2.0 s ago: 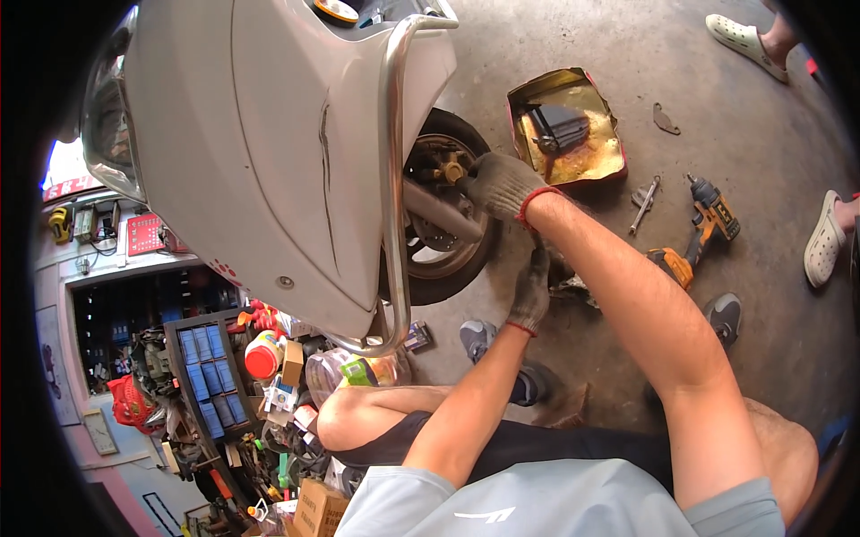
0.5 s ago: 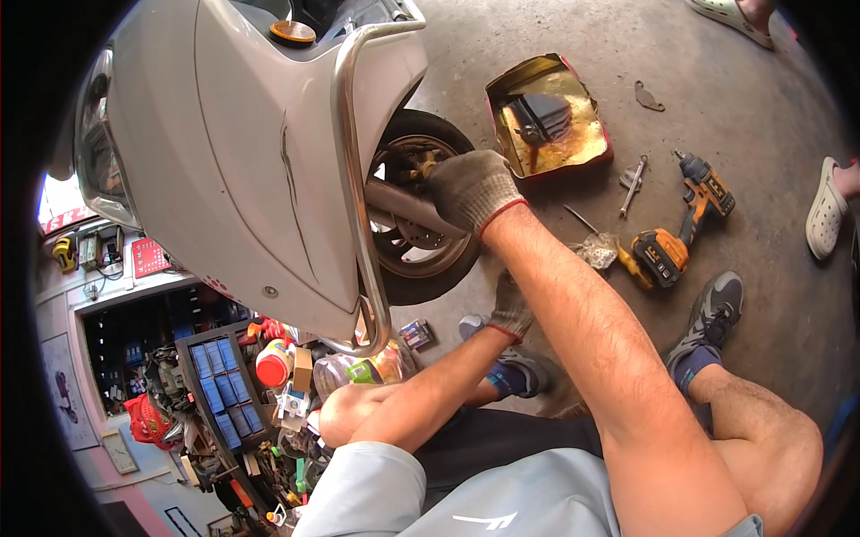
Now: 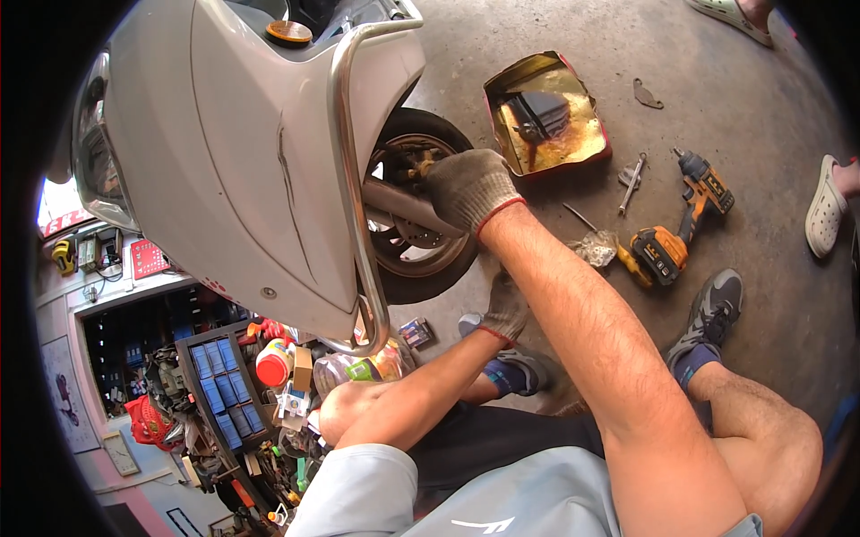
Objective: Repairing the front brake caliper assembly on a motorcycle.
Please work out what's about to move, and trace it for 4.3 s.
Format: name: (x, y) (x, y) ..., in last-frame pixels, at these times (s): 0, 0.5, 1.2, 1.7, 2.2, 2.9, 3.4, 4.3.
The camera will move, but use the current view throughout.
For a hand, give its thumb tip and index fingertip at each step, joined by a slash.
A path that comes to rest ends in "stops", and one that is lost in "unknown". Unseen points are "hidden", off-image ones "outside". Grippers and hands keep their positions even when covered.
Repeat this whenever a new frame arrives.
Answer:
dirty crumpled rag: (594, 250) (594, 250) (594, 250) (558, 257) (528, 240) (423, 137) (481, 170) (447, 185)
left hand: (537, 276)/(534, 265) (531, 256)/(532, 255) (450, 368)/(467, 340) (358, 367)/(360, 359) unknown
right hand: (446, 189)/(447, 187) (451, 188)/(456, 188) (542, 293)/(549, 284) (563, 278)/(548, 265) (542, 233)/(544, 225) (413, 142)/(404, 118) (483, 154)/(476, 148) (439, 197)/(447, 174)

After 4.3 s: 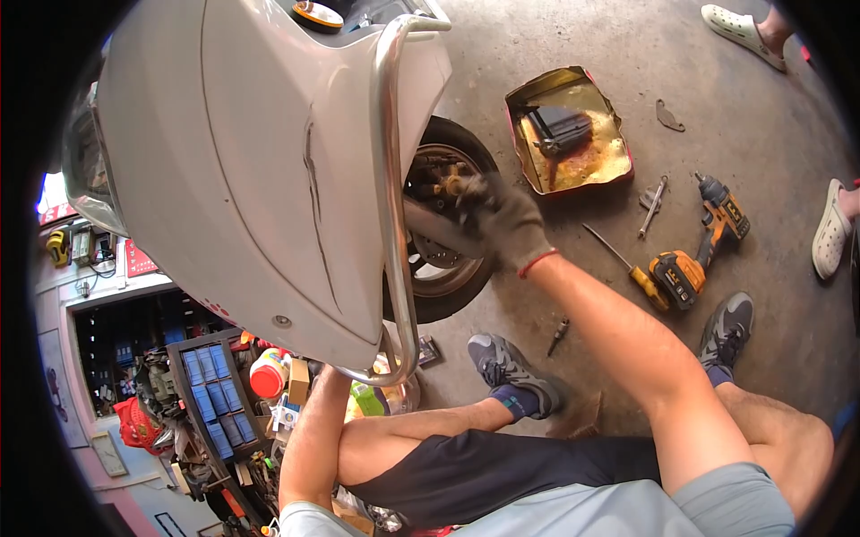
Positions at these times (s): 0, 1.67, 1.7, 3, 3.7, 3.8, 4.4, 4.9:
dirty crumpled rag: (473, 201) (439, 148) (446, 145) (461, 228) (537, 259) (560, 261) (645, 208) (696, 167)
right hand: (462, 213)/(471, 189) (443, 162)/(443, 138) (445, 161)/(445, 137) (455, 211)/(474, 202) (530, 255)/(542, 253) (548, 266)/(560, 263) (633, 199)/(641, 197) (704, 145)/(698, 149)

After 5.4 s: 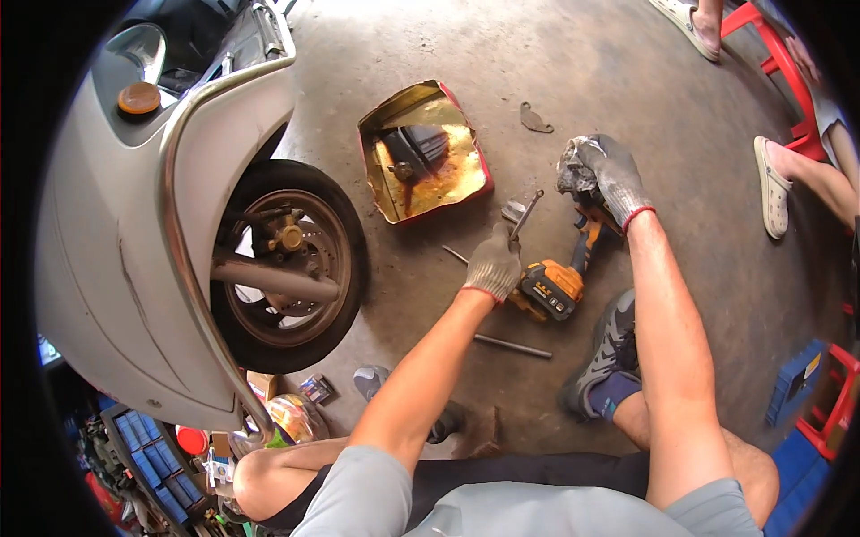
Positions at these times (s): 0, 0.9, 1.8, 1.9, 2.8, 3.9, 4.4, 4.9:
dirty crumpled rag: (578, 169) (432, 260) (452, 260) (450, 252) (483, 230) (498, 353) stops
slim silver wrench: (525, 217) (429, 301) (425, 307) (435, 314) (447, 301) hidden hidden (272, 386)
gold tin drip tray with black part: (423, 150) (423, 150) (423, 150) (423, 150) (423, 150) (423, 150) (432, 134) (414, 129)
left hand: (511, 243)/(504, 237) (432, 304)/(437, 304) (429, 301)/(431, 301) (454, 302)/(461, 303) (459, 305)/(462, 298) (283, 367)/(287, 362) (301, 351)/(301, 343) (355, 336)/(354, 336)
right hand: (581, 145)/(576, 146) (435, 246)/(434, 237) (448, 261)/(445, 255) (448, 248)/(441, 242) (488, 216)/(476, 213) (430, 217)/(435, 190) (487, 162)/(489, 153) (477, 152)/(478, 147)

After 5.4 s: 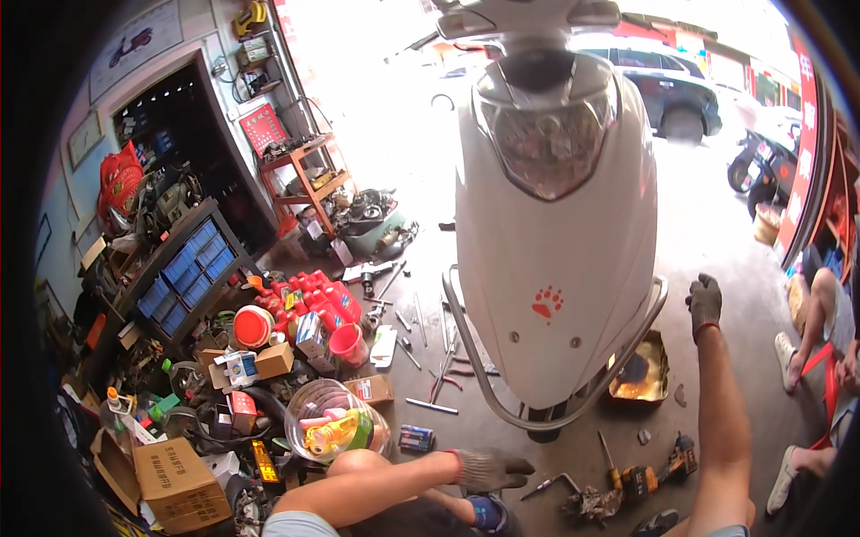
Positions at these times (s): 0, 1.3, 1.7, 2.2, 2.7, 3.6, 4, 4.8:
silver brake lever: (423, 40) (423, 40) (430, 38) (434, 36) (442, 37) (437, 36) (440, 37) (429, 38)
left hand: (520, 477)/(528, 462) (428, 58)/(428, 62) (418, 46)/(428, 38) (420, 42)/(430, 37) stops
right hand: (692, 286)/(695, 278) (513, 76)/(518, 76) (523, 80)/(517, 78) stops

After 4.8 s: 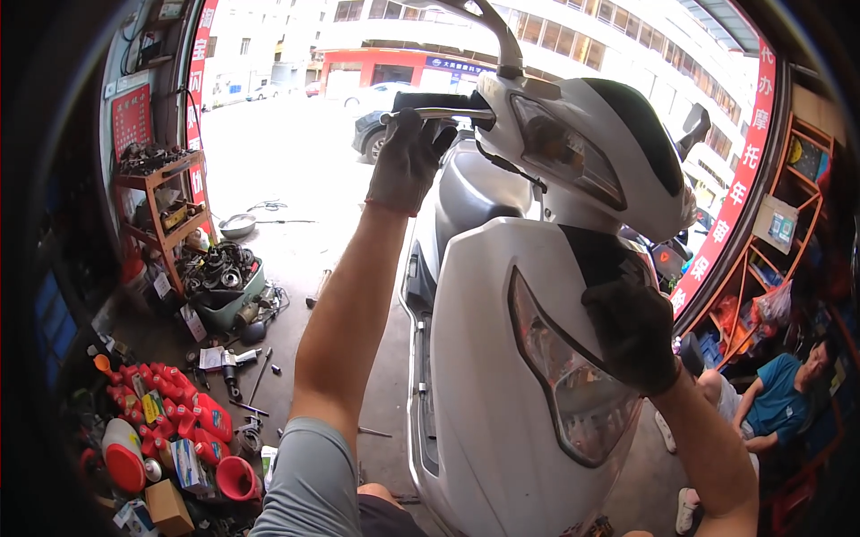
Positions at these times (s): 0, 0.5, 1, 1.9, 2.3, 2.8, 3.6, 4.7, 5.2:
silver brake lever: (441, 113) (464, 101) (468, 103) (478, 98) (469, 96) (467, 99) (468, 96) hidden hidden
scooter handlebar with white cowl: (591, 148) (605, 154) (608, 156) (603, 153) (602, 153) (603, 153) (603, 159) hidden hidden
left hand: (415, 110)/(423, 103) (436, 97)/(412, 75) (436, 94)/(424, 87) (452, 94)/(425, 82) (441, 88)/(414, 77) (440, 98)/(416, 76) (433, 86)/(429, 83) unknown
right hand: (598, 302)/(596, 300) (601, 306)/(600, 304) (603, 304)/(602, 302) (606, 304)/(605, 304) (603, 301)/(601, 301) (603, 305)/(601, 302) (601, 306)/(602, 306) (612, 308)/(613, 310) (628, 318)/(626, 319)

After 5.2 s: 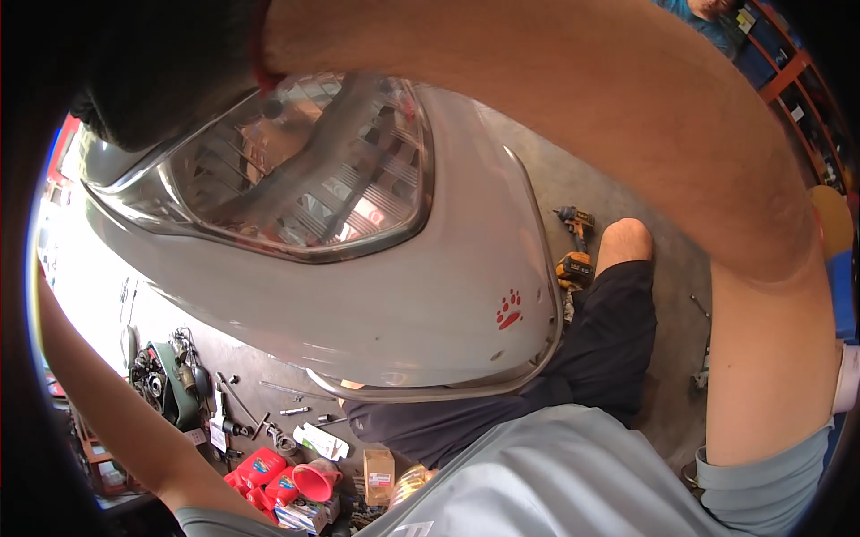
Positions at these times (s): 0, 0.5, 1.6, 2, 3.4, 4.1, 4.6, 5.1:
gold tin drip tray with black part: hidden hidden (466, 203) (466, 203) (466, 203) (466, 203) (463, 208) (622, 197)
worn brake pad: hidden (575, 225) (498, 253) hidden hidden hidden hidden hidden
right hand: (205, 33)/(224, 31) (303, 2)/(309, 11) (521, 244)/(515, 241) (523, 230)/(516, 226) (509, 187)/(511, 182) (509, 195)/(510, 197) (511, 210)/(513, 212) (654, 236)/(655, 245)

